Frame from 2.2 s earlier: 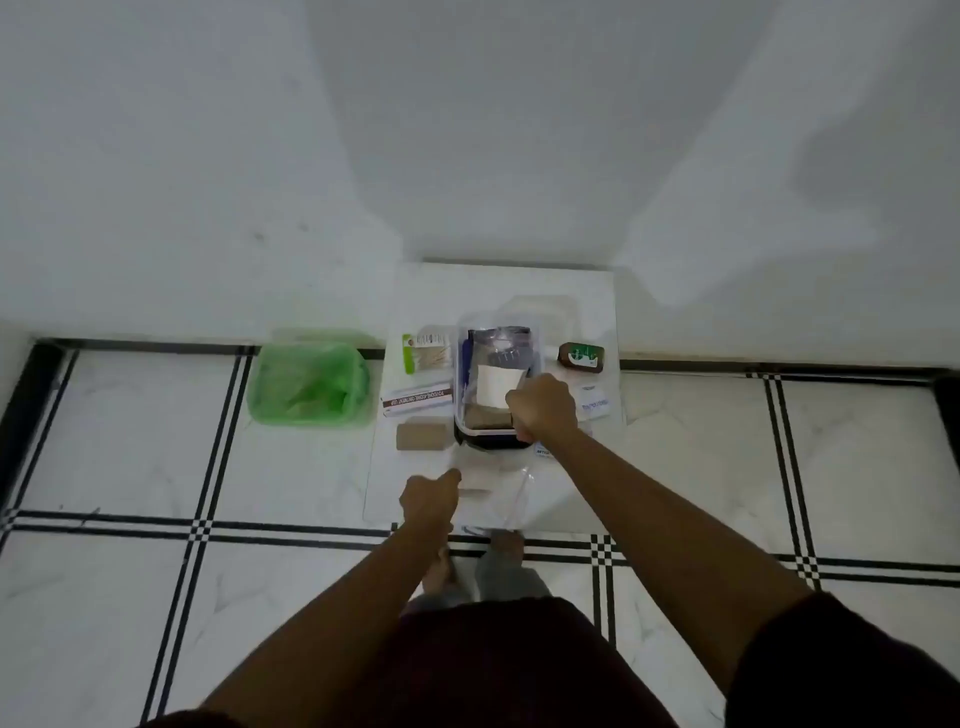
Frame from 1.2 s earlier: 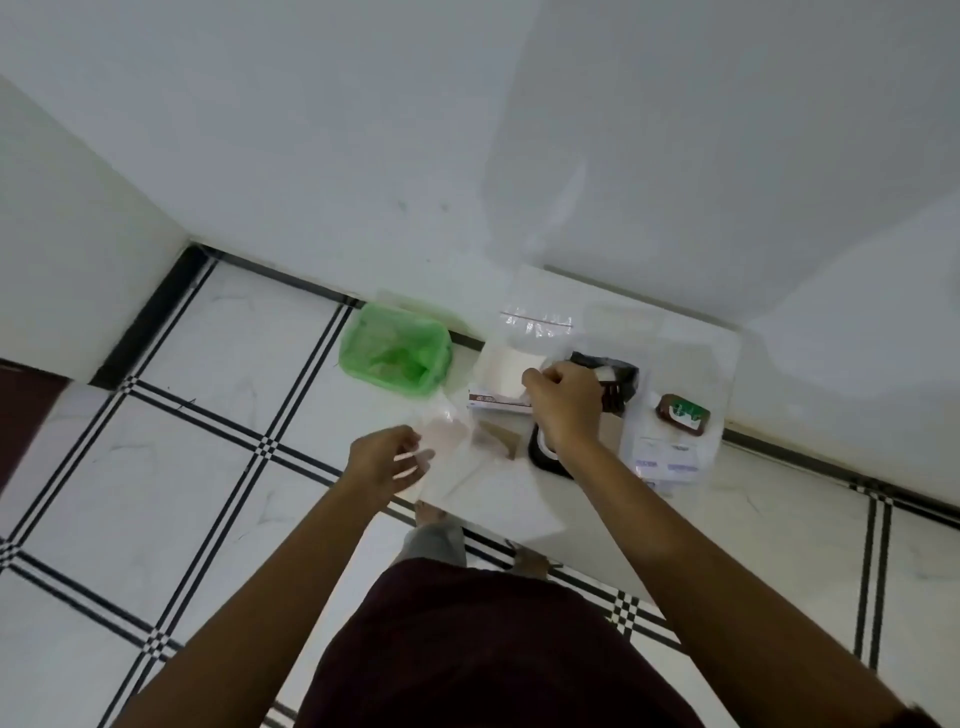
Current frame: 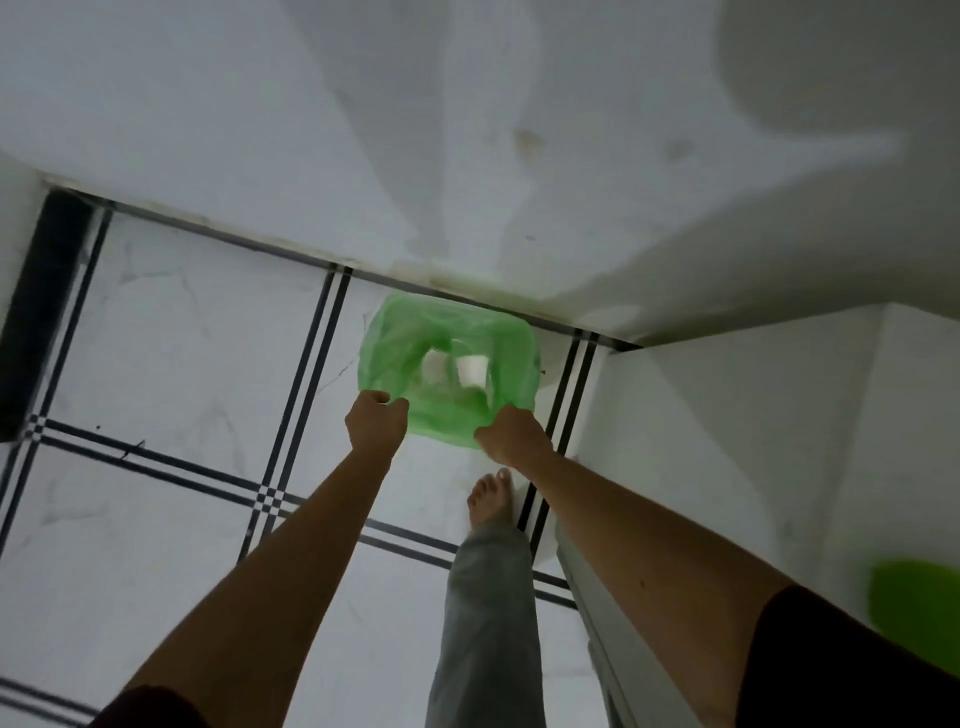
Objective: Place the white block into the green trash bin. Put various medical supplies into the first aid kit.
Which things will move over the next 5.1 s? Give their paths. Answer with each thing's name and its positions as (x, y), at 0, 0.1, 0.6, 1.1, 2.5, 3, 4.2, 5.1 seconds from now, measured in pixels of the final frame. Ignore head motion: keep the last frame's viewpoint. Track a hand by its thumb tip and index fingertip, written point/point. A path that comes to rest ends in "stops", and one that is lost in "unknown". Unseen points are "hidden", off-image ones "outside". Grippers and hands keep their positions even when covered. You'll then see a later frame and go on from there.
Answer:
cotton swab tub with green lid: (918, 603) (918, 603) (918, 603) hidden outside outside outside outside
left hand: (401, 404)/(387, 400) (409, 422)/(399, 412) outside/(834, 648) outside outside outside outside outside
right hand: (483, 434)/(493, 436) (488, 442)/(495, 444) outside/(932, 671) outside outside outside outside outside

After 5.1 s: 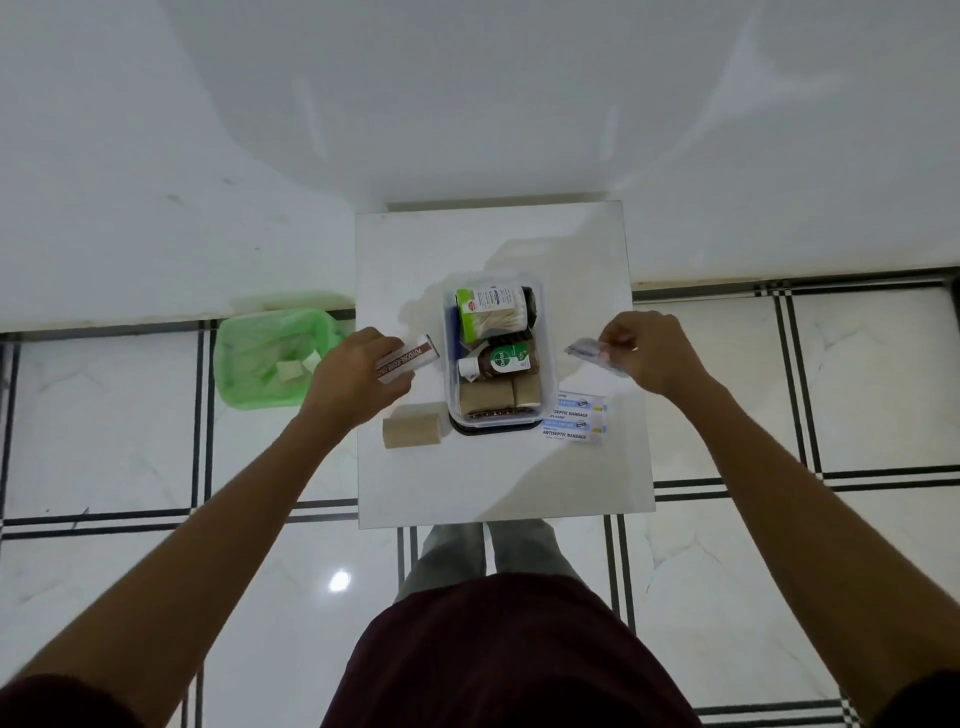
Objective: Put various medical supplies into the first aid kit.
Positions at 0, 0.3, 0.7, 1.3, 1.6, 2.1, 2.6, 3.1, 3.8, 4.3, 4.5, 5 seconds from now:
white and red ointment box: (406, 360) (482, 367) (451, 352) (471, 353) (481, 370) (484, 365) (475, 385) stops
silver pill blister pack: (593, 354) (588, 359) (493, 397) (502, 391) (514, 395) (514, 395) (514, 395) (514, 395) (514, 395) (514, 395) (514, 395) hidden
tan bandage roll: (411, 429) (411, 429) (411, 429) (411, 429) (411, 429) (411, 429) (417, 432) (422, 434) (408, 424) (442, 382) (504, 392) (521, 406)
blue and white adhesive bandage strips: (574, 417) (574, 417) (574, 417) (574, 417) (574, 417) (574, 417) (574, 417) (565, 421) (559, 420) (561, 422) (574, 414) (599, 356)
left hand: (408, 374)/(401, 353) (484, 377)/(470, 348) (465, 346)/(436, 354) (481, 354)/(429, 311) (477, 370)/(455, 328) (478, 364)/(460, 322) (444, 359)/(424, 324) (421, 458)/(417, 404) (410, 432)/(395, 397) (448, 377)/(432, 341) (508, 400)/(493, 361) (526, 405)/(508, 369)
right hand: (607, 353)/(606, 348) (600, 356)/(595, 344) (508, 367)/(491, 367) (533, 399)/(528, 384) (521, 356)/(509, 325) (528, 324)/(508, 306) (546, 331)/(537, 304) (565, 446)/(568, 398) (562, 434)/(564, 394) (564, 428)/(565, 422) (571, 413)/(576, 418) (593, 335)/(597, 323)

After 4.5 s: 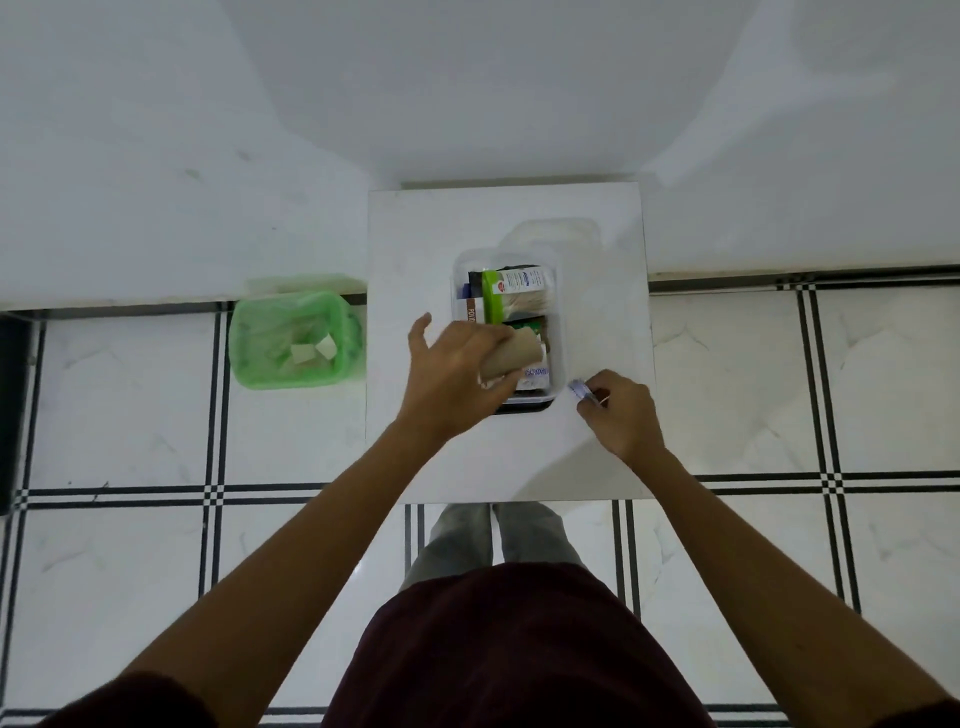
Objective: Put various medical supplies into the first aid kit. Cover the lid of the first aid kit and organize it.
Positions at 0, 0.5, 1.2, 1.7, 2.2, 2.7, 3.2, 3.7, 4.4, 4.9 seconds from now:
tan bandage roll: (510, 353) (527, 366) (485, 362) (485, 362) (485, 362) hidden hidden hidden hidden hidden
blue and white adhesive bandage strips: (583, 392) (611, 325) (497, 344) (476, 325) (476, 325) (476, 325) hidden hidden hidden hidden
clear plastic first aid box: (507, 326) (507, 326) (503, 327) (472, 317) (454, 332) (471, 328) (482, 323) stops
black lid with first aid label: (522, 407) (522, 407) (522, 407) (522, 407) (524, 339) (521, 272) (479, 312) (479, 313) (480, 311) (484, 304)
left hand: (517, 376)/(503, 336) (535, 382)/(518, 347) (461, 340)/(460, 319) (416, 348)/(422, 328) (402, 362)/(408, 340) (443, 352)/(444, 336) (437, 326)/(428, 299) (446, 344)/(424, 324) (445, 334)/(451, 350) (418, 263)/(436, 303)
right hand: (581, 394)/(587, 400) (606, 312)/(611, 301) (515, 347)/(520, 361) (584, 329)/(591, 323) (540, 370)/(555, 382) (491, 338)/(502, 318) (510, 325)/(529, 311) (532, 313)/(541, 308) (529, 312)/(534, 316) (545, 258)/(534, 284)

